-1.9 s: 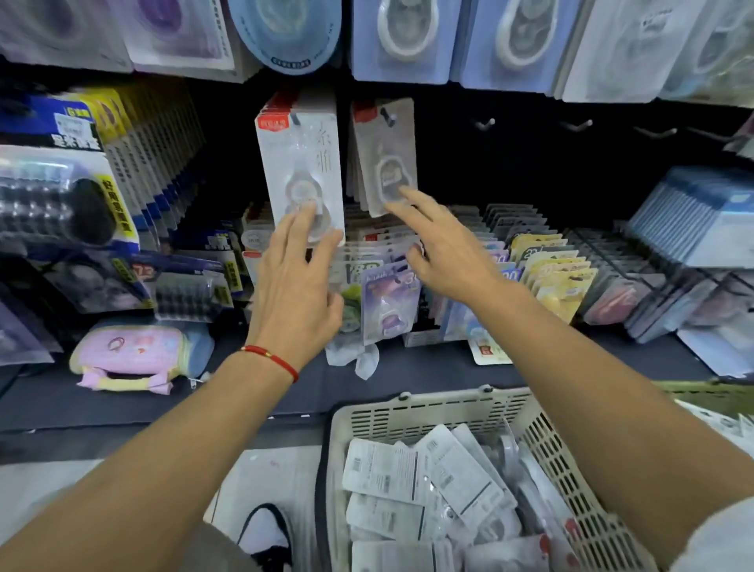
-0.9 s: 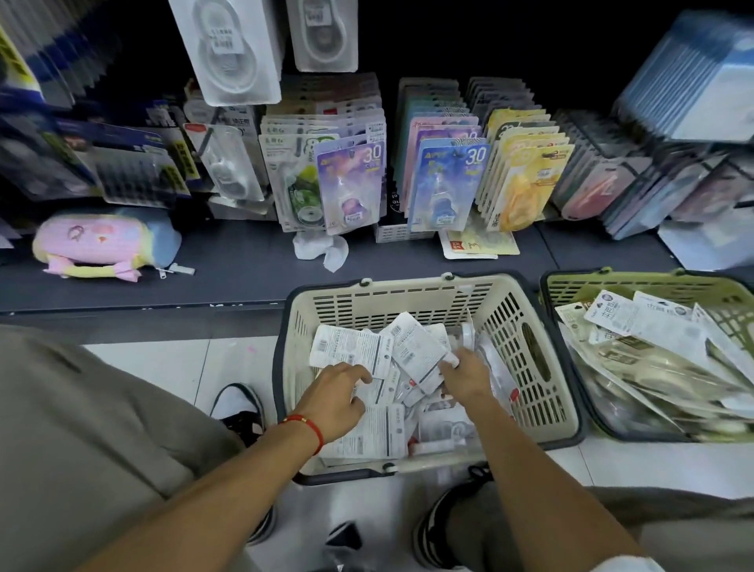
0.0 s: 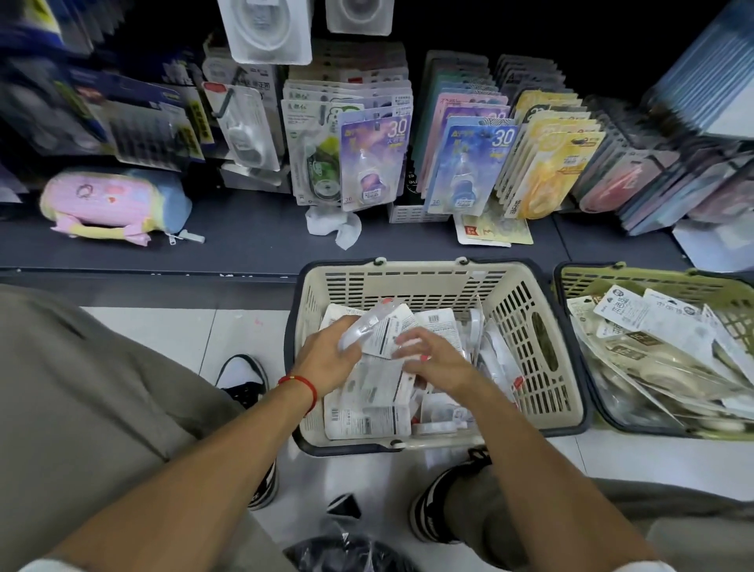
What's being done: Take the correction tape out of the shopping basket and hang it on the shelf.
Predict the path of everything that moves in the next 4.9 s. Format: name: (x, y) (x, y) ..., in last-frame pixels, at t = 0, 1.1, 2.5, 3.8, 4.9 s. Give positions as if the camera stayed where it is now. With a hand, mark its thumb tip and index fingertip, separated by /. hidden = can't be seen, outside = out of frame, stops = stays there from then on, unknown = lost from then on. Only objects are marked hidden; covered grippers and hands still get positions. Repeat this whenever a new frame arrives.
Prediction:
bunch of white correction tape packs: (368, 324) (349, 315) (309, 259) outside outside
white correction tape pack: hidden hidden (421, 266) outside hidden
left hand: (363, 334)/(368, 318) (360, 336)/(347, 308) (335, 292)/(310, 259) outside outside
right hand: (407, 368)/(400, 357) (403, 360)/(393, 360) (437, 237)/(442, 252) outside outside

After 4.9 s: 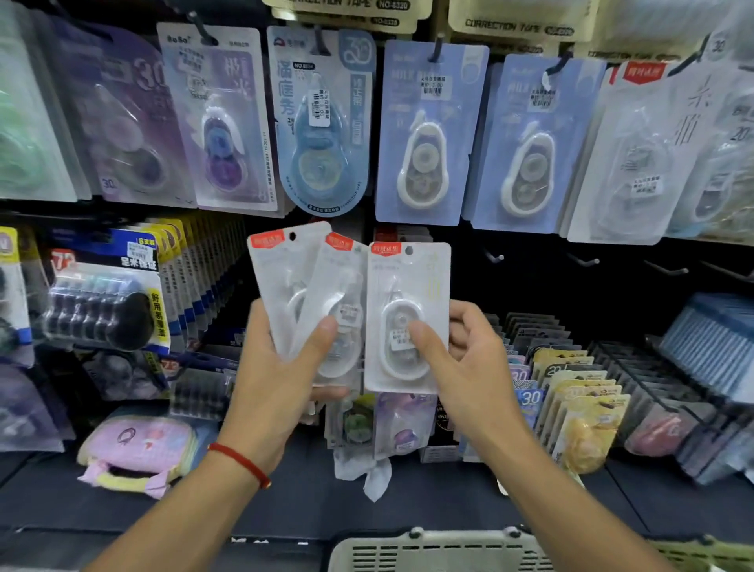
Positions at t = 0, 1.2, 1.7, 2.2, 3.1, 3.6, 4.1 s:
bunch of white correction tape packs: (310, 304) (313, 311) (368, 329) (405, 316) (400, 259) (398, 289) (398, 289)
white correction tape pack: hidden (409, 315) (426, 283) hidden hidden hidden hidden
left hand: (332, 317)/(307, 291) (330, 330)/(318, 306) (371, 356)/(352, 325) (386, 375)/(372, 308) (326, 377)/(339, 304) (328, 393)/(337, 334) outside
right hand: (412, 323)/(424, 311) (424, 318)/(431, 309) (402, 335)/(408, 319) (423, 314)/(423, 296) (393, 324)/(385, 278) (434, 379)/(420, 354) outside

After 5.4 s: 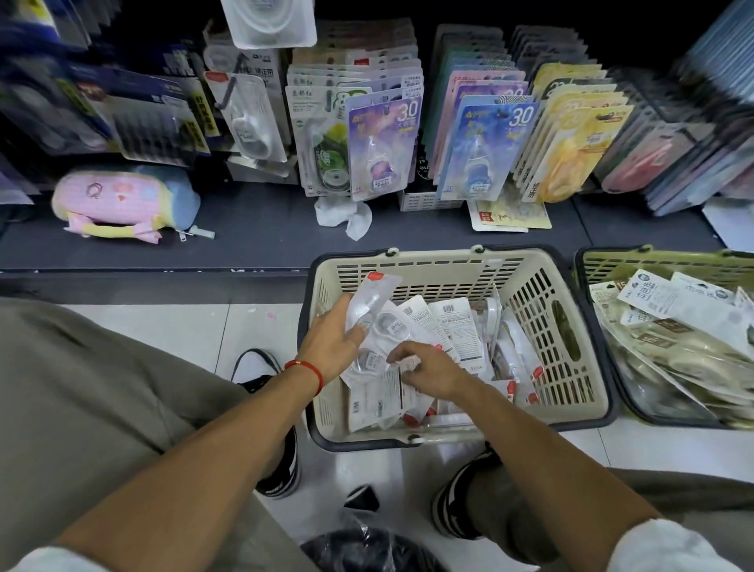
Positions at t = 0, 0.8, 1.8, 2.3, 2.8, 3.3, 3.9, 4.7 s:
bunch of white correction tape packs: (370, 307) (385, 333) (366, 303) (378, 303) (345, 271) (364, 272) (356, 173) outside
white correction tape pack: hidden hidden (473, 274) (470, 256) (433, 268) (441, 284) (416, 200) outside
left hand: (364, 319)/(362, 304) (380, 313)/(377, 313) (372, 316)/(361, 287) (382, 315)/(363, 289) (365, 293)/(328, 265) (374, 294)/(348, 262) (395, 211)/(365, 160) outside
right hand: (405, 378)/(390, 366) (410, 302)/(415, 310) (466, 278)/(463, 273) (498, 237)/(494, 237) (459, 251)/(452, 232) (454, 255)/(464, 257) (421, 155)/(437, 128) outside

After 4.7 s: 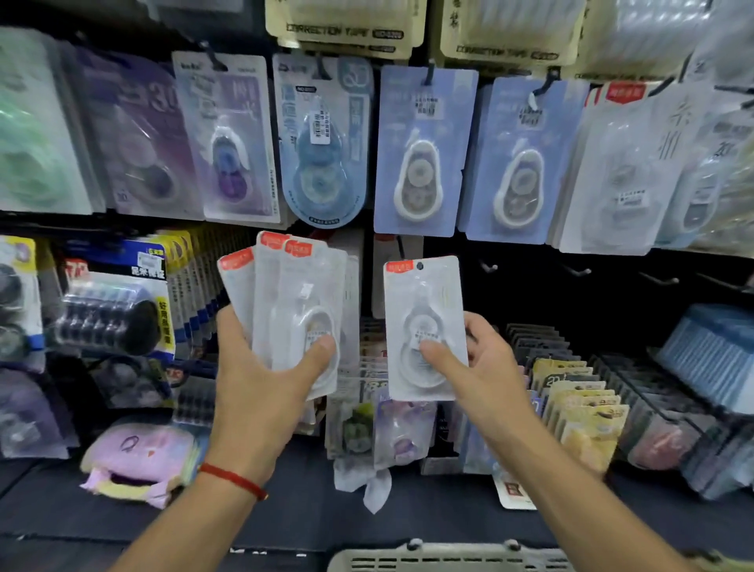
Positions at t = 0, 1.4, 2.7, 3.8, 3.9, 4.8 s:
bunch of white correction tape packs: (289, 313) (298, 323) (308, 336) (406, 325) (404, 325) (391, 293)
left hand: (330, 339)/(275, 300) (318, 322)/(292, 306) (321, 352)/(306, 322) (374, 383)/(371, 324) (369, 380)/(367, 325) (329, 396)/(334, 330)
right hand: (422, 343)/(432, 318) (419, 342)/(426, 333) (426, 337)/(438, 319) (422, 339)/(417, 326) (418, 341)/(419, 331) (401, 361)/(388, 319)

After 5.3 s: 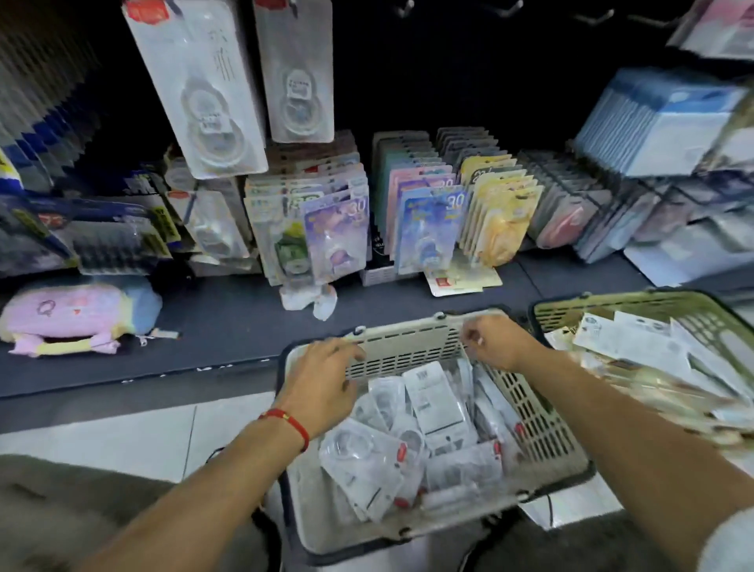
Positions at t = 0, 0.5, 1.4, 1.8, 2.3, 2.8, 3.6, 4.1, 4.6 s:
bunch of white correction tape packs: hidden hidden (403, 402) (356, 400) (361, 380) (327, 373) (373, 410) (369, 428) (363, 415)
left hand: (348, 380)/(363, 355) (379, 428)/(391, 406) (398, 415)/(387, 371) (358, 430)/(343, 400) (360, 403)/(356, 389) (340, 408)/(315, 383) (375, 425)/(366, 400) (368, 429)/(351, 407) (362, 414)/(344, 397)
right hand: (472, 341)/(467, 343) (485, 373)/(479, 376) (394, 371)/(393, 377) (458, 441)/(430, 389) (439, 357)/(431, 368) (393, 436)/(399, 435) (391, 370)/(390, 365) (427, 474)/(426, 476) (438, 500)/(438, 487)

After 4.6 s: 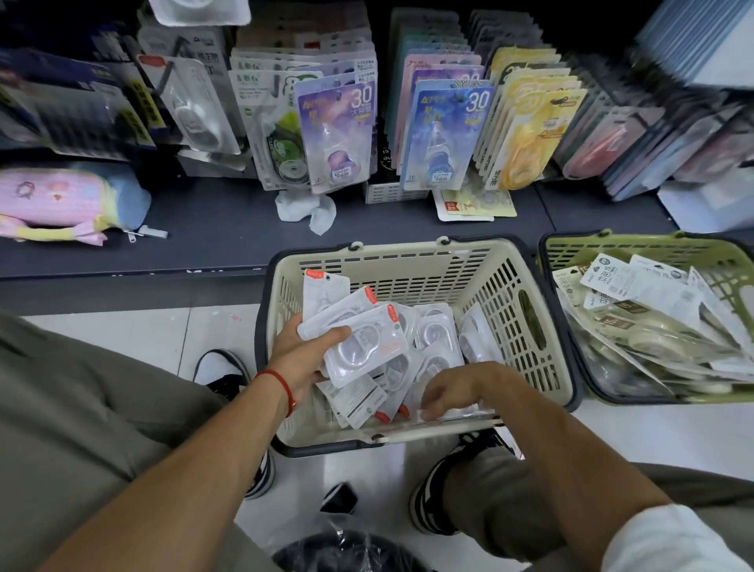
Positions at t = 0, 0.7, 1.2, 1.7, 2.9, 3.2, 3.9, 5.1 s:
bunch of white correction tape packs: (351, 330) (328, 282) (309, 203) outside outside outside outside outside
white correction tape pack: hidden (385, 268) (381, 203) outside outside hidden hidden hidden
left hand: (350, 328)/(333, 311) (338, 287)/(336, 269) (346, 236)/(301, 204) (292, 37)/outside outside outside outside outside
right hand: (418, 415)/(419, 404) (383, 290)/(363, 276) (369, 224)/(389, 179) outside outside outside outside outside

